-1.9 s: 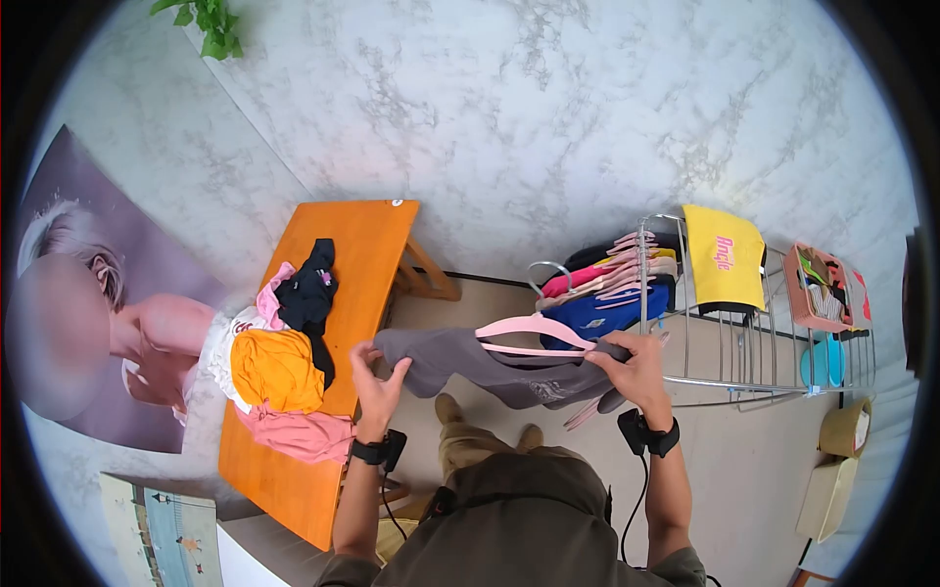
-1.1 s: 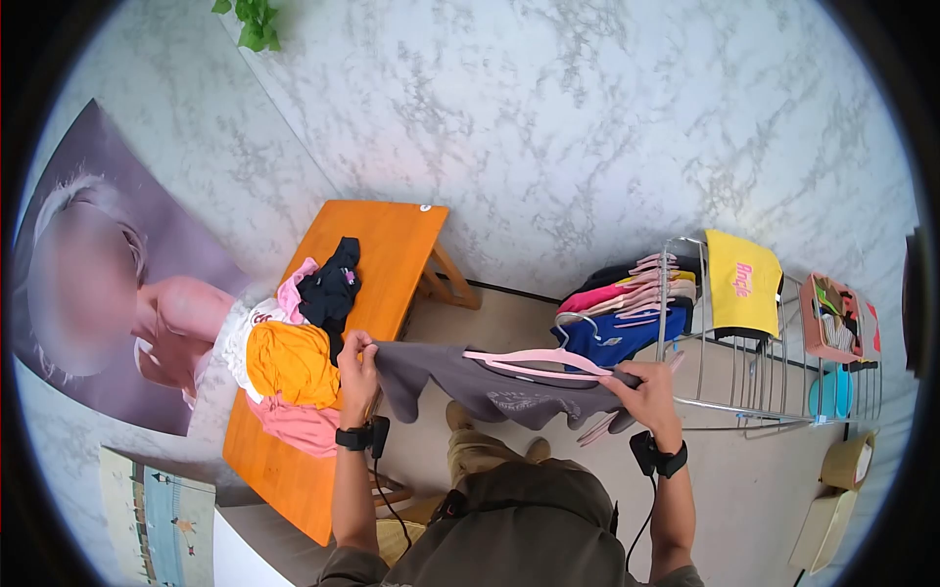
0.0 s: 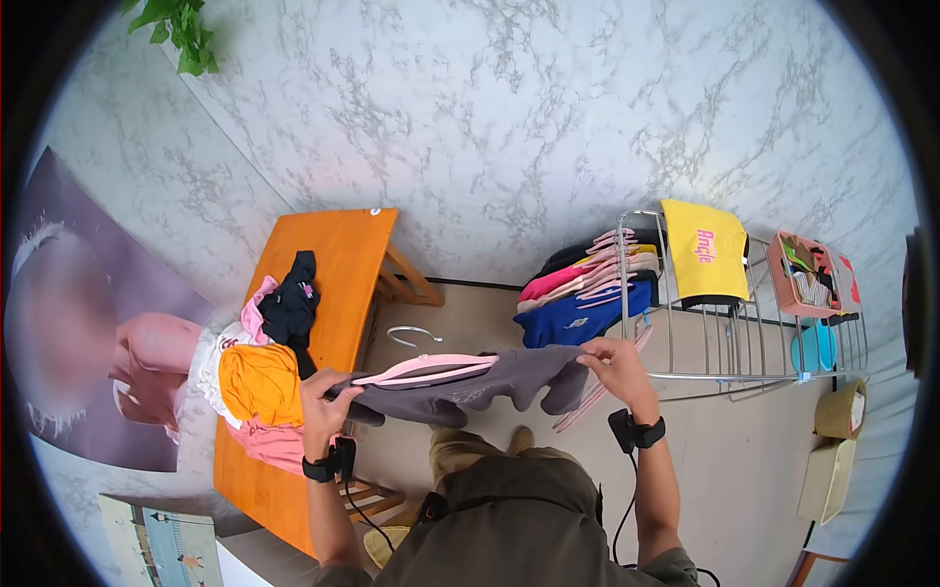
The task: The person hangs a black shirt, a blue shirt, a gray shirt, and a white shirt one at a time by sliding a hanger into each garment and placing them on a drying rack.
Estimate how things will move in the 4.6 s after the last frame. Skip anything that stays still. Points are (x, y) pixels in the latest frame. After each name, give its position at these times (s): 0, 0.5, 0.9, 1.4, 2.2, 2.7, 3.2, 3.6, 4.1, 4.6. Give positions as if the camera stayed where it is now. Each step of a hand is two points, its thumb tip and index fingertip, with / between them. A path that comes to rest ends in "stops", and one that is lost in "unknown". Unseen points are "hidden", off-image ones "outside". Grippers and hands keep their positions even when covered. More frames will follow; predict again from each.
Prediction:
gray shirt: (467, 389) (473, 380) (474, 382) (471, 385) (489, 383) (506, 381) (548, 359) (581, 340) stops
pink hanger: (423, 364) (420, 361) (421, 357) (456, 367) (471, 360) (481, 355) (572, 323) (600, 306) stops
pink hanger: (599, 389) (599, 389) (599, 389) (599, 389) (599, 389) (599, 389) (599, 389) (599, 389) (599, 389) (631, 357)
left hand: (359, 388)/(348, 381) (356, 383)/(348, 377) (353, 381)/(345, 374) (387, 389)/(381, 384) (409, 394)/(399, 388) (424, 384)/(413, 378) (531, 338)/(527, 332) (566, 311)/(566, 306) (549, 332)/(555, 322) (450, 405)/(452, 398)
right hand: (581, 360)/(581, 352) (592, 350)/(590, 344) (588, 363)/(585, 358) (517, 361)/(530, 362) (505, 377)/(513, 385) (537, 384)/(543, 387) (571, 405)/(574, 405) (585, 431)/(588, 434) (603, 402)/(608, 401) (600, 384)/(604, 385)

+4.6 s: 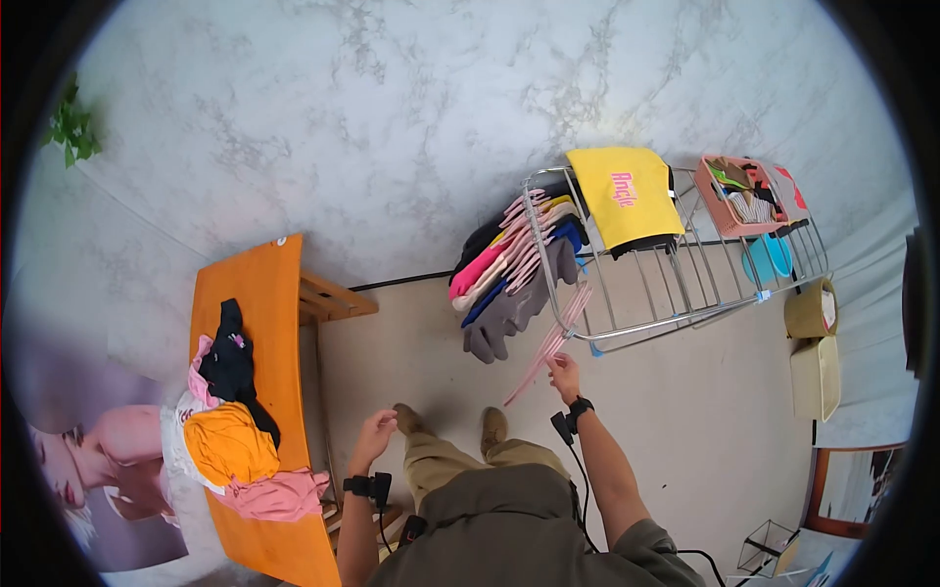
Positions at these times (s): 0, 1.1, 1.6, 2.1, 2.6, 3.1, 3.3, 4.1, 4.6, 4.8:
dark navy printed shirt: (228, 358) (228, 358) (228, 358) (228, 358) (226, 353) (236, 358) (257, 372) (268, 368) (203, 363) (186, 358)
pink hanger: (551, 345) (482, 413) (389, 444) (342, 436) (292, 392) (278, 388) (270, 386) (265, 376) (240, 361) (202, 355)
left hand: (396, 421)/(397, 413) (442, 433)/(441, 418) (350, 461)/(352, 442) (298, 448)/(295, 428) (222, 399)/(204, 384) (255, 410)/(258, 407) (282, 446)/(284, 443) (262, 410)/(258, 408) (160, 365)/(156, 360) (127, 351)/(124, 342)
right hand: (545, 357)/(551, 356) (500, 393)/(503, 391) (475, 406)/(475, 399) (387, 414)/(386, 414) (323, 392)/(325, 389) (304, 391)/(308, 391) (295, 388)/(300, 388) (292, 380)/(298, 380) (267, 365)/(270, 362) (224, 367)/(234, 362)

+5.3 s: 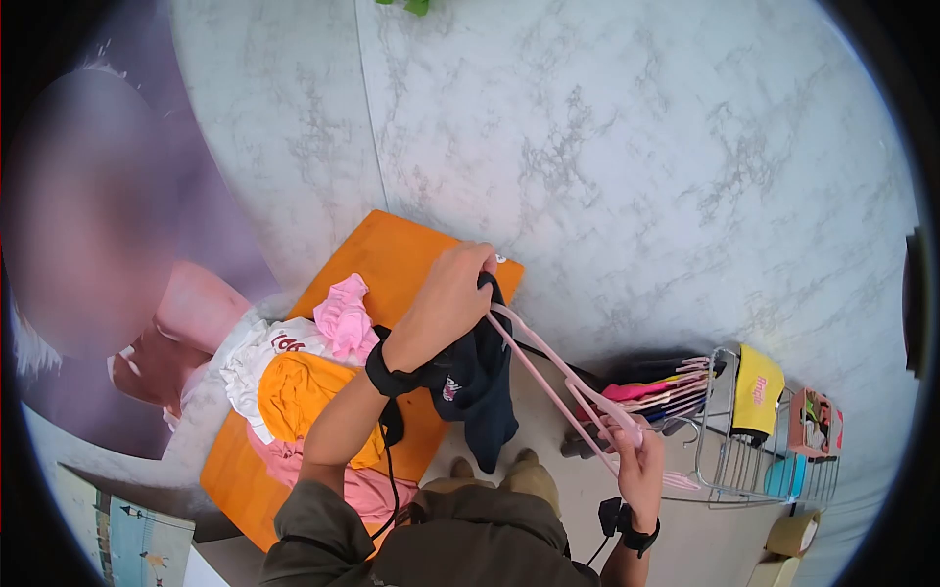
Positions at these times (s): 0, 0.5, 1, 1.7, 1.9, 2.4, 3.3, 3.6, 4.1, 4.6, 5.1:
dark navy printed shirt: (474, 379) (472, 347) (548, 355) (509, 408) (494, 406) (456, 414) (478, 418) (484, 415) (488, 415) (495, 410) (495, 408)
pink hanger: (576, 390) (590, 401) (648, 407) (594, 407) (586, 392) (528, 386) (468, 380) (482, 385) (473, 383) (448, 377) (440, 377)
left hand: (482, 280)/(483, 266) (558, 351)/(561, 341) (630, 395)/(637, 377) (539, 393)/(543, 382) (516, 384)/(520, 372) (453, 388)/(453, 378) (404, 393)/(404, 384) (423, 396)/(423, 387) (415, 398)/(416, 389) (393, 395)/(393, 387) (384, 395)/(383, 389)
right hand: (619, 430)/(606, 422) (607, 419)/(596, 415) (660, 418)/(649, 415) (606, 419)/(612, 411) (549, 437)/(552, 426) (490, 437)/(489, 417) (566, 409)/(582, 401) (562, 401)/(571, 393) (563, 394)/(573, 364) (592, 391)/(591, 385) (607, 386)/(605, 381)

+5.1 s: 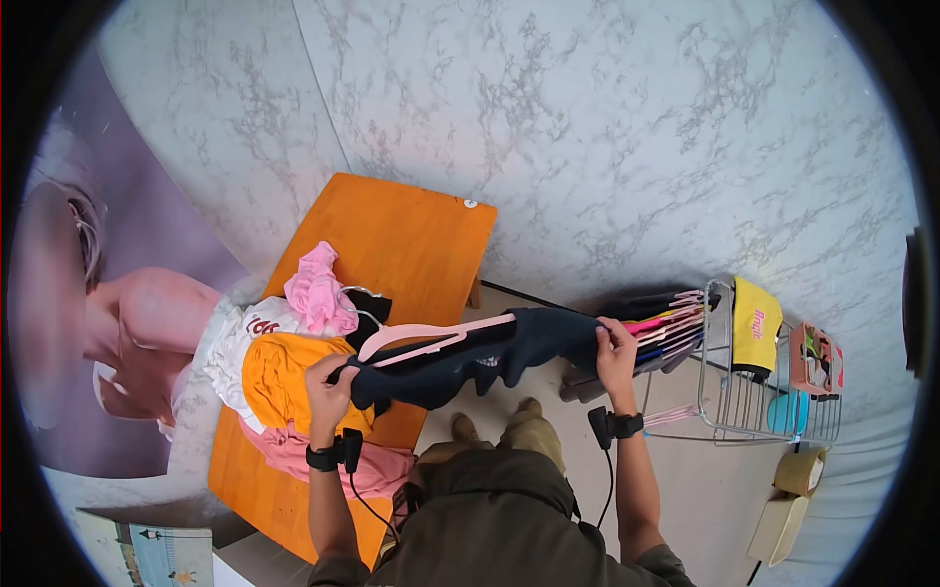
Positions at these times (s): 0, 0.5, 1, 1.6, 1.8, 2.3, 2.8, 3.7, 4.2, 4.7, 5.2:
dark navy printed shirt: (476, 364) (461, 377) (470, 373) (484, 368) (489, 370) (485, 375) (486, 376) (480, 386) (469, 400) (468, 393) (453, 379)
pink hanger: (411, 338) (443, 352) (460, 350) (478, 343) (484, 348) (475, 350) (460, 357) (466, 371) (488, 375) (531, 362) (545, 350)
left hand: (354, 366)/(352, 360) (380, 376)/(379, 367) (399, 380)/(400, 368) (413, 372)/(414, 361) (421, 375)/(423, 362) (414, 376)/(415, 366) (398, 380)/(399, 371) (404, 394)/(406, 383) (422, 392)/(423, 383) (393, 389)/(388, 370) (353, 383)/(352, 376)
right hand: (596, 329)/(593, 323) (534, 345)/(544, 338) (535, 338)/(541, 351) (508, 366)/(517, 382) (501, 376)/(512, 390) (534, 362)/(539, 363) (585, 340)/(591, 330) (586, 340)/(588, 334) (542, 366)/(544, 352) (551, 367)/(559, 355) (572, 353)/(576, 344)

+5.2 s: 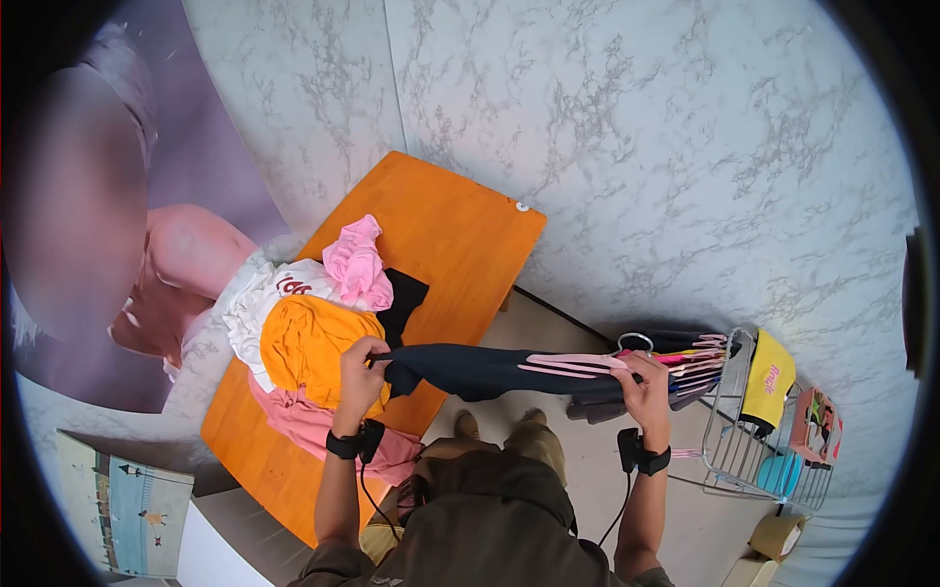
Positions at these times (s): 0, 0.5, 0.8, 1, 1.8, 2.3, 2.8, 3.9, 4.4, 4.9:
dark navy printed shirt: (491, 374) (489, 374) (517, 394) (510, 395) (572, 407) (603, 421) (623, 429) (648, 409) (661, 405) (651, 403)
pink hanger: (585, 362) (581, 364) (550, 368) (547, 373) (609, 381) (672, 404) (689, 420) (690, 395) stops
pink hanger: (684, 453) (684, 453) (684, 453) (684, 453) (684, 453) (684, 453) (684, 453) (684, 453) (684, 453) (719, 455)
left hand: (385, 360)/(386, 353) (368, 351)/(373, 342) (455, 373)/(460, 349) (465, 372)/(465, 362) (529, 375)/(525, 365) (612, 414)/(608, 403) (653, 424)/(647, 416) (656, 400)/(664, 391) (668, 411)/(676, 400) (650, 456)/(649, 453)
right hand: (610, 371)/(614, 362) (610, 374)/(613, 368) (584, 374)/(588, 370) (587, 382)/(590, 371) (688, 421)/(686, 420) (695, 441)/(700, 429) (671, 479)/(674, 467) (665, 500)/(663, 488) (661, 496)/(661, 485) (664, 480)/(665, 471)

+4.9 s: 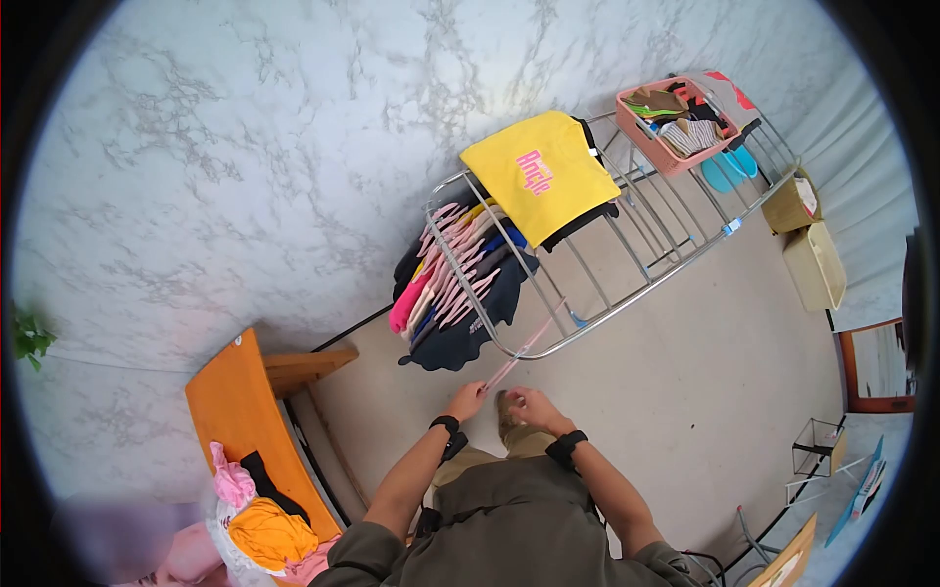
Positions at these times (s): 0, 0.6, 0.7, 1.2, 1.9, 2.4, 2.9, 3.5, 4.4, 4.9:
pink hanger: (519, 352) (485, 368) (475, 354) (375, 432) (338, 503) (285, 492) (267, 475) (271, 485) (278, 488) (285, 478)
orange shirt: (272, 534) (272, 534) (272, 534) (272, 534) (272, 534) (272, 534) (279, 526) (294, 525) stops
left hand: (486, 392)/(486, 388) (452, 387)/(458, 380) (438, 388)/(443, 381) (351, 478)/(351, 470) (307, 536)/(307, 534) (252, 516)/(246, 512) (289, 543)/(286, 545) (323, 525)/(324, 522) (299, 554)/(304, 557) (266, 550)/(267, 557)
right hand: (511, 409)/(508, 396) (502, 404)/(498, 396) (500, 399)/(494, 393) (458, 410)/(451, 394) (352, 488)/(357, 479) (288, 498)/(290, 495) (270, 501)/(274, 501) (275, 506)/(278, 506) (283, 511)/(285, 510) (288, 505)/(293, 503)

